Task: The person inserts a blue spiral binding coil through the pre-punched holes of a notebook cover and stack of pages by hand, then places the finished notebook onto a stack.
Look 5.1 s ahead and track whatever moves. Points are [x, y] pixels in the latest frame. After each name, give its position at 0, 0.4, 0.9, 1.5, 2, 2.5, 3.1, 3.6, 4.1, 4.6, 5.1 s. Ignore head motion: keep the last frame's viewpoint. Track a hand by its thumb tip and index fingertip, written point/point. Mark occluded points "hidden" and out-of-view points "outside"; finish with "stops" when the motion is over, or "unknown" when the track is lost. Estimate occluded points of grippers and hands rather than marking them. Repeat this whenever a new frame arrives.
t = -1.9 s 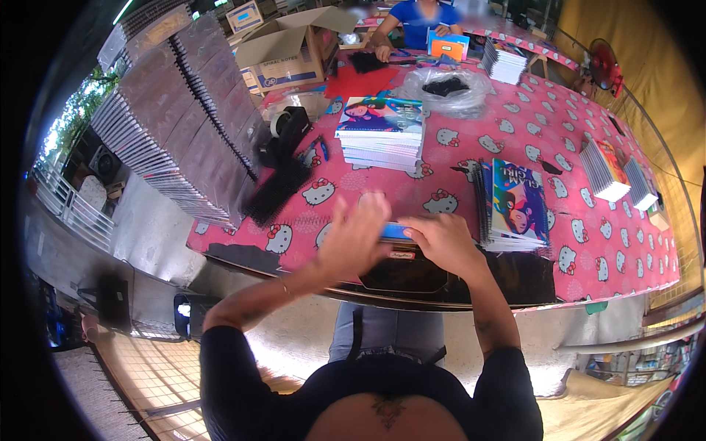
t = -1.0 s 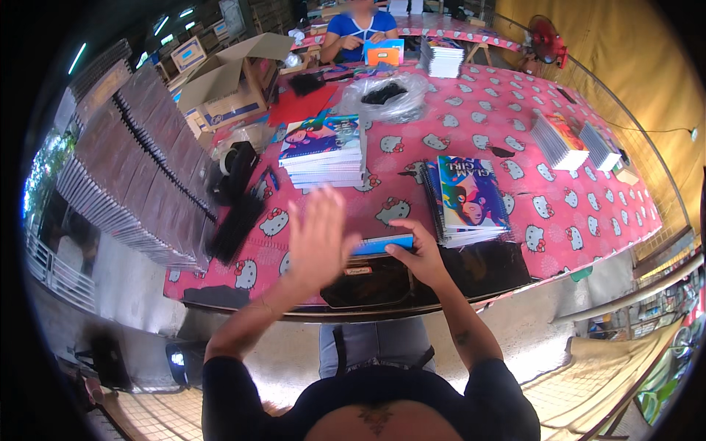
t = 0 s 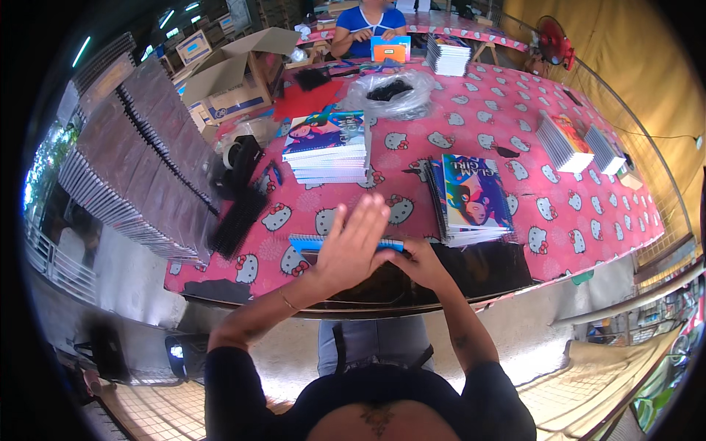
Glam Girl notebook with blue back cover: [347, 245] [347, 247] [351, 246] [470, 191] stops
Glam Girl notebook with blue back cover: [325, 132] [325, 132] [325, 132] [323, 172] [374, 226] [388, 236] [375, 236] [375, 242] stops
thin dark spiral binding coil: [336, 238] [339, 242] [346, 240] [438, 196] hidden hidden hidden hidden hidden hidden hidden
thin dark spiral binding coil: hidden hidden hidden hidden hidden hidden hidden hidden [264, 226] [279, 250] [280, 249]
left hand: [390, 268]/[387, 223] [386, 254]/[384, 241] [332, 172]/[338, 153] [312, 165]/[318, 146] [360, 222]/[378, 205] [380, 237]/[403, 215] [363, 239]/[378, 222] [285, 233]/[282, 223] [284, 231]/[280, 216] [312, 252]/[308, 239] [321, 251]/[316, 237]
right hand: [385, 258]/[384, 246] [404, 249]/[398, 243] [398, 250]/[392, 237] [435, 238]/[448, 207] [404, 250]/[407, 237] [411, 259]/[413, 248] [398, 257]/[404, 233] [396, 252]/[409, 223] [363, 256]/[365, 233] [326, 245]/[329, 239] [332, 245]/[330, 240]

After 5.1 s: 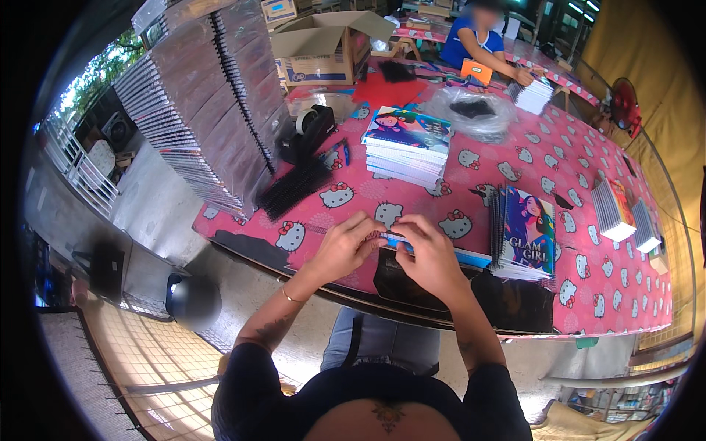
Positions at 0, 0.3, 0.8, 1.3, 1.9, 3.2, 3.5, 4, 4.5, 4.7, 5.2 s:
Glam Girl notebook with blue back cover: [435, 250] [434, 252] [435, 250] [443, 253] [438, 251] [428, 251] [430, 253] [436, 253] [458, 257] [575, 243] [536, 228]
thin dark spiral binding coil: [342, 228] [343, 223] [349, 226] [373, 228] [392, 233] [404, 238] [408, 242] [412, 242] [428, 245] [520, 236] [495, 219]
left hand: [383, 243]/[382, 227] [392, 247]/[389, 210] [401, 281]/[395, 236] [406, 275]/[408, 227] [412, 273]/[425, 226] [437, 295]/[453, 254] [447, 293]/[454, 255] [453, 269]/[449, 256] [435, 247]/[443, 233] [528, 213]/[534, 186] [493, 223]/[489, 212]
right hand: [398, 240]/[398, 235] [402, 241]/[401, 234] [428, 250]/[425, 239] [425, 251]/[422, 237] [444, 260]/[454, 238] [444, 271]/[445, 258] [448, 274]/[450, 258] [470, 270]/[468, 266] [469, 264]/[480, 252] [529, 270]/[542, 237] [543, 246]/[552, 236]

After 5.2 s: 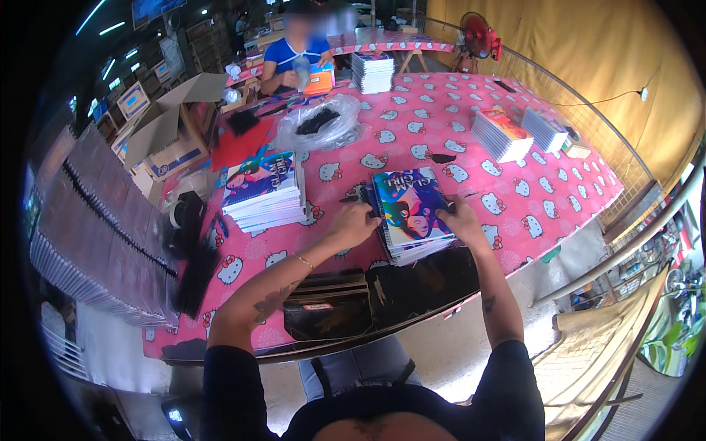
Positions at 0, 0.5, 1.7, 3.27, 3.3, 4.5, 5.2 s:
Glam Girl notebook with blue back cover: [259, 179] [259, 179] [259, 179] [255, 178] [255, 178] [328, 286] [323, 278]
left hand: [376, 220]/[369, 212] [388, 203]/[377, 209] [411, 167]/[388, 180] [254, 209]/[255, 196] [253, 204]/[255, 191] [291, 297]/[271, 273] [241, 272]/[237, 269]
right hand: [438, 213]/[445, 197] [442, 190]/[439, 188] [423, 243]/[431, 226] [394, 206]/[394, 174] [385, 212]/[386, 177] [357, 293]/[366, 259] [283, 288]/[282, 278]

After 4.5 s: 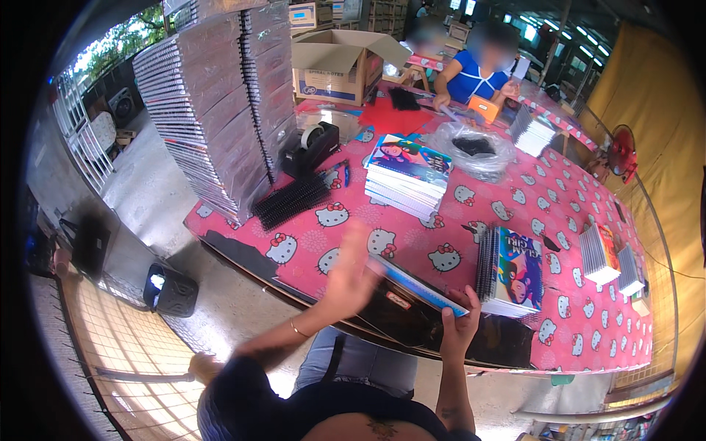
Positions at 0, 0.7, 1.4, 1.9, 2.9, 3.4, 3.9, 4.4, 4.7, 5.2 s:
Glam Girl notebook with blue back cover: [417, 287] [426, 280] [422, 278] [427, 281] [424, 283] [427, 290] [414, 286] [398, 285] stops
thin dark spiral binding coil: hidden [318, 215] [330, 240] [353, 242] [378, 258] [408, 275] [401, 273] [393, 275] stops
left hand: [390, 277]/[386, 246] [346, 224]/[343, 219] [375, 259]/[375, 247] [395, 297]/[389, 254] [410, 309]/[415, 265] [421, 296]/[421, 266] [415, 319]/[419, 273] [414, 322]/[421, 277] [419, 319]/[420, 272] [426, 331]/[433, 287]
right hand: [440, 308]/[463, 285] [386, 264]/[392, 256] [387, 265]/[389, 258] [405, 265]/[405, 259] [422, 283]/[422, 269] [452, 306]/[463, 274] [433, 295]/[437, 287] [425, 301]/[422, 295] [421, 301]/[420, 291] [419, 305]/[419, 294]

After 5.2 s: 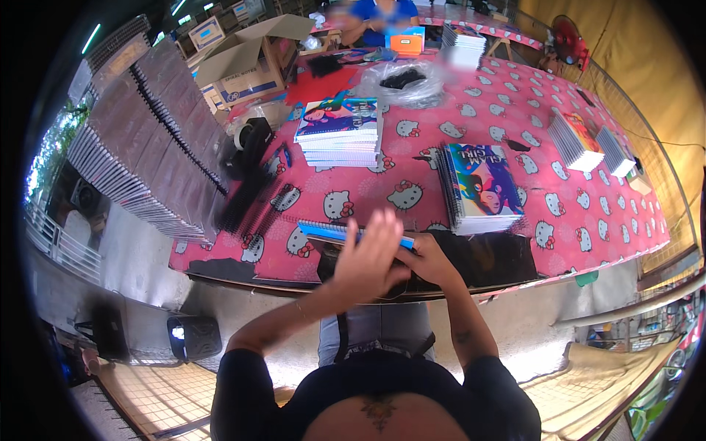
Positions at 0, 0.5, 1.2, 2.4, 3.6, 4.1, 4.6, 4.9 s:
Glam Girl notebook with blue back cover: [356, 237] [357, 238] [358, 234] [483, 181] stops
Glam Girl notebook with blue back cover: [338, 117] [338, 117] [338, 117] [338, 117] [379, 227] [357, 246] [379, 250] [376, 252]
thin dark spiral binding coil: [351, 229] [350, 230] [356, 227] [448, 184] hidden hidden hidden hidden
left hand: [407, 275]/[395, 228] [399, 261]/[393, 227] [371, 242]/[380, 227] [416, 172]/[427, 160] [369, 239]/[392, 207] [306, 240]/[313, 224] [270, 211]/[268, 205] [281, 227]/[275, 210]
right hand: [391, 251]/[388, 241] [397, 251]/[395, 237] [404, 236]/[413, 232] [528, 231]/[537, 208] [399, 253]/[402, 238] [387, 258]/[403, 230] [406, 259]/[419, 244] [405, 258]/[421, 235]

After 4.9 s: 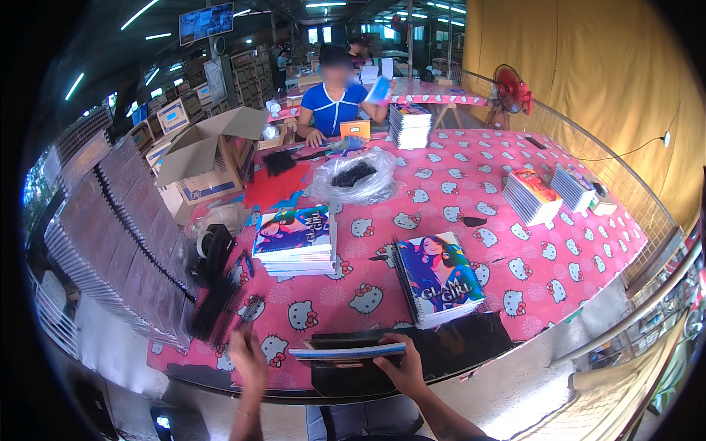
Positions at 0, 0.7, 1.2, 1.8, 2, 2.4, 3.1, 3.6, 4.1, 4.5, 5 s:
thin dark spiral binding coil: [243, 329] [257, 355] [264, 355] [261, 350] [259, 349] [262, 350] [261, 347] [259, 347] [265, 343] stops
left hand: [252, 338]/[244, 322] [273, 351]/[271, 339] [285, 356]/[283, 349] [283, 355]/[281, 350] [283, 352]/[280, 347] [285, 354]/[282, 348] [287, 347]/[282, 338] [292, 353]/[289, 342] stops
right hand: [374, 359]/[386, 336] [305, 362]/[300, 347] [299, 351]/[301, 344] [296, 352]/[298, 345] [296, 351]/[297, 343] [298, 351]/[300, 343] [296, 351]/[299, 343] [309, 352]/[310, 345] [312, 351]/[310, 341] [313, 351]/[311, 342] [306, 350]/[313, 344]

